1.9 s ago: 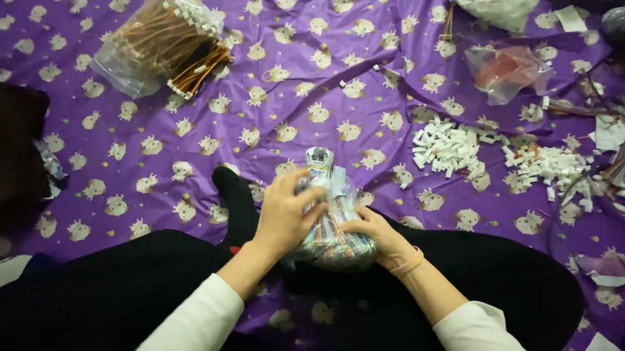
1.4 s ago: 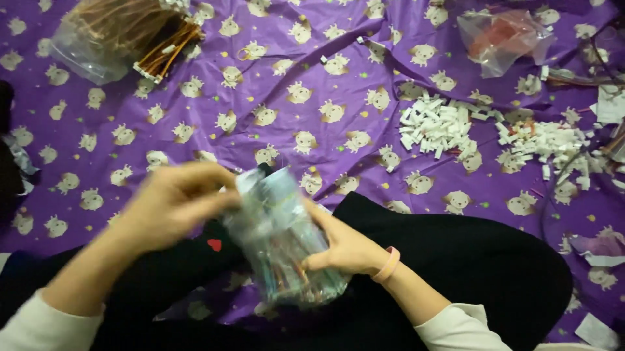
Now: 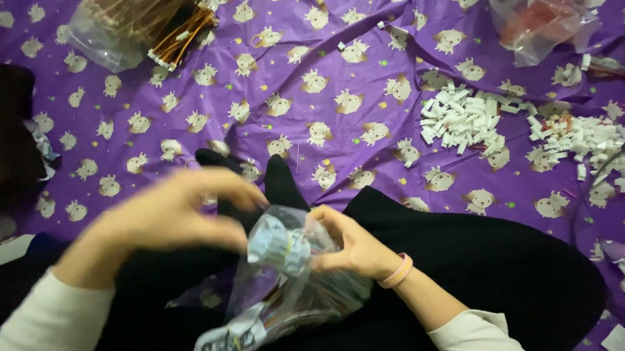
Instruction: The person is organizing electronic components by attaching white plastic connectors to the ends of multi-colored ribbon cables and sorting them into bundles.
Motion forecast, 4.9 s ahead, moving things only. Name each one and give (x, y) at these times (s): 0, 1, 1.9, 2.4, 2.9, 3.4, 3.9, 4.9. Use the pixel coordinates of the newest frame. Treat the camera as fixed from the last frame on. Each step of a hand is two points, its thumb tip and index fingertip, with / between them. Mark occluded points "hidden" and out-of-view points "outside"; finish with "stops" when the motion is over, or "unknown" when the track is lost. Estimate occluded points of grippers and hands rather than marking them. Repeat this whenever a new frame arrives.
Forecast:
clear plastic bag: (303, 275) (264, 247) (305, 239) stops
bundle of multi-colored ribbon cables: (308, 258) (267, 206) (340, 221) (381, 213) (378, 216) (377, 218) (381, 220) (390, 224)
bundle of multi-colored ribbon cables: (273, 317) (263, 254) stops
pale blue paper wrapper: (278, 246) (225, 196) (334, 159) (389, 157) (379, 162) (371, 165) (367, 166) (355, 178)
pale blue paper wrapper: (232, 334) (245, 290) stops
yellow rubber band: (291, 250) (237, 198) (335, 172) (390, 157) (381, 164) (371, 167) (368, 169) (354, 180)
left hand: (241, 251)/(262, 206) (219, 228)/(227, 175) (346, 149)/(346, 124) (365, 156)/(376, 152) (364, 165)/(365, 159) (353, 164)/(346, 165) (353, 184)/(349, 191) (346, 136)/(348, 132)
right hand: (315, 268)/(306, 233) (330, 238)/(319, 196) (391, 192)/(364, 132) (357, 190)/(364, 161) (351, 199)/(366, 152) (351, 201)/(368, 146) (343, 197)/(367, 143) (353, 220)/(349, 152)

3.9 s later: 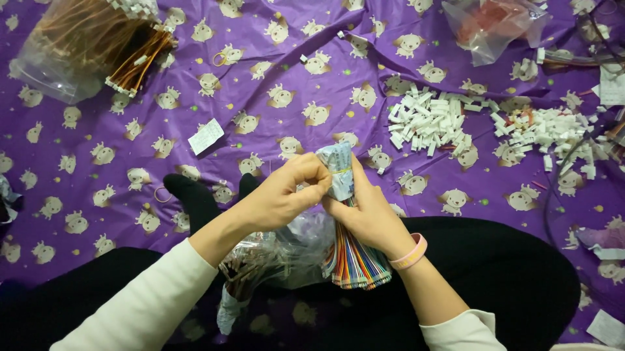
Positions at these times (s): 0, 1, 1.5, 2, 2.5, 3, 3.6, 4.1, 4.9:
bundle of multi-colored ribbon cables: (352, 224) (359, 227) (364, 218) (378, 199) (383, 205) (383, 192) (382, 190) (361, 151) (360, 114)
pale blue paper wrapper: (337, 171) (336, 181) (359, 172) (383, 153) (399, 168) (394, 148) (280, 85) (137, 163) (116, 165)
yellow rubber band: (340, 173) (328, 186) hidden hidden hidden hidden hidden hidden hidden
left hand: (325, 189)/(323, 197) (314, 143)/(316, 138) (318, 125)/(326, 129) (330, 160)/(334, 164) (305, 110)/(305, 120) (372, 189)/(352, 123) (242, 79)/(244, 78) (104, 136)/(112, 129) (190, 176)/(185, 168)
right hand: (319, 203)/(339, 147) (331, 226)/(321, 158) (335, 222)/(331, 159) (353, 198)/(362, 130) (356, 217)/(344, 142) (364, 198)/(381, 125) (362, 201)/(379, 128) (354, 159)/(377, 102) (318, 227)/(317, 227)

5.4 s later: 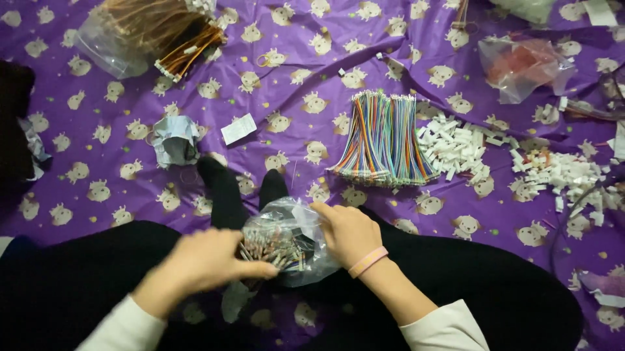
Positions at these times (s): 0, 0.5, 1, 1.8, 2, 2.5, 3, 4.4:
clear plastic bag: (298, 242) (323, 225) (403, 216) (468, 189) stops
bundle of multi-colored ribbon cables: (259, 258) (269, 258) (240, 127) (173, 112) (238, 99) (163, 113) (321, 234) (339, 206)
pale blue paper wrapper: (236, 300) (226, 223) (218, 157) (143, 138) (168, 143) (239, 156) (325, 172) (323, 178)
left hand: (275, 276)/(232, 259) (263, 292)/(266, 264) (254, 139)/(242, 117) (163, 137)/(171, 124) (226, 119)/(227, 98) (149, 131)/(156, 132) (327, 226)/(351, 229) outside
right hand: (325, 227)/(316, 206) (364, 210)/(359, 194) (428, 187)/(427, 149) (283, 216)/(289, 194) (287, 221)/(290, 194) (295, 243)/(290, 220) (342, 168)/(320, 178) (333, 152)/(322, 169)

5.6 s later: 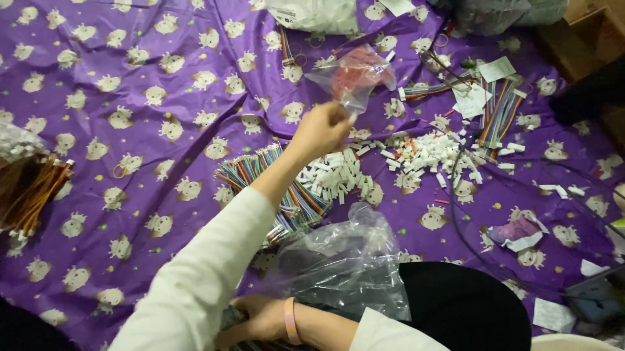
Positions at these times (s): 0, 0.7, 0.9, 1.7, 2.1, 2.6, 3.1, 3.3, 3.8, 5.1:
bundle of multi-colored ribbon cables: (249, 336) (252, 307) (254, 308) (262, 302) (269, 299) (269, 290) (274, 288) (277, 292) stops
pale blue paper wrapper: (232, 318) (237, 253) (238, 255) (246, 250) (250, 251) (254, 242) (254, 239) (255, 246) (252, 251) (251, 255)
yellow rubber band: hidden (238, 252) (239, 255) (247, 249) (251, 248) (254, 239) (256, 238) (255, 245) (251, 252) hidden
left hand: (353, 121)/(348, 126) (217, 265)/(222, 258) (215, 271)/(219, 266) (228, 265)/(226, 268) (236, 264)/(236, 260) (238, 249)/(239, 244) (238, 245)/(235, 250) (239, 263)/(241, 255) (234, 278)/(238, 282) (204, 233)/(207, 229)
right hand: (224, 347)/(218, 329) (237, 277)/(234, 256) (234, 284)/(235, 250) (232, 277)/(234, 258) (241, 262)/(240, 252) (243, 258)/(246, 254) (249, 250)/(251, 244) (252, 254)/(250, 246) (249, 258)/(249, 235) (242, 295)/(245, 230)

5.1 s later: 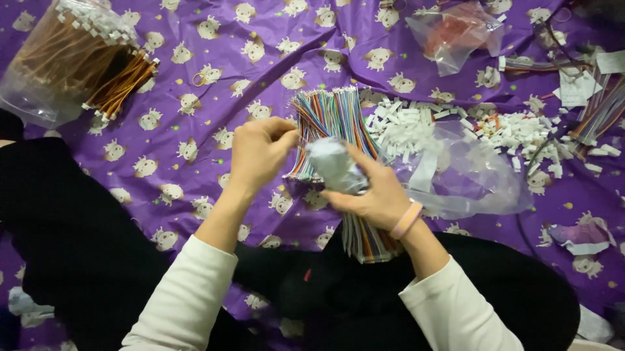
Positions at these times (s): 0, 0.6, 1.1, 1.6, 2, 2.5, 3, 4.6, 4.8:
bundle of multi-colored ribbon cables: (356, 207) (359, 210) (360, 217) (358, 215) (361, 219) (364, 216) (363, 213) (333, 131) (333, 131)
pale blue paper wrapper: (336, 166) (338, 164) (338, 172) (330, 182) (348, 178) (344, 175) (348, 162) (18, 280) (18, 280)
crumpled paper scrap: hidden hidden hidden hidden (316, 144) (308, 142) (237, 95) hidden hidden
yellow rubber band: hidden (340, 159) (337, 171) hidden hidden hidden hidden hidden hidden
left hand: (295, 136)/(297, 132) (290, 100)/(296, 102) (307, 110)/(314, 134) (283, 140)/(321, 122) (288, 137)/(300, 135) (289, 132)/(295, 116) (199, 83)/(206, 89) unknown
right hand: (322, 199)/(333, 142) (337, 187)/(330, 178) (336, 200)/(329, 183) (330, 216)/(325, 179) (341, 199)/(329, 177) (339, 193)/(326, 173) (333, 216)/(326, 182) (375, 126)/(379, 112) (393, 114)/(390, 113)

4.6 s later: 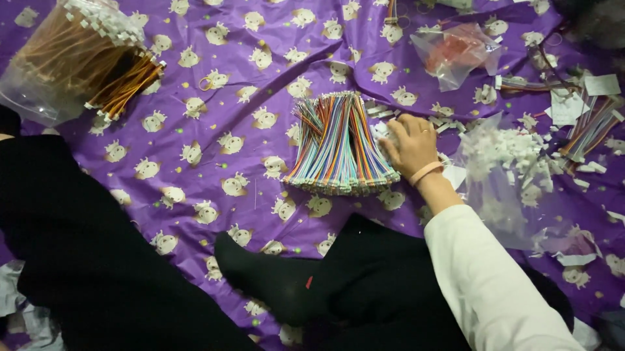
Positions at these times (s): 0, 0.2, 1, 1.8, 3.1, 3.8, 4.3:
handful of white connectors: (405, 137) (415, 136) (454, 148) (358, 214) (380, 218) (381, 228) (387, 210)
small bunch of ribbon cables: hidden hidden (336, 155) (321, 154) (308, 253) (298, 242) (298, 241)
right hand: (382, 138)/(388, 124) (402, 127)/(399, 126) (469, 112)/(454, 120) (330, 215)/(324, 207) (363, 187)/(348, 185) (363, 191)/(346, 199) (356, 195)/(349, 194)

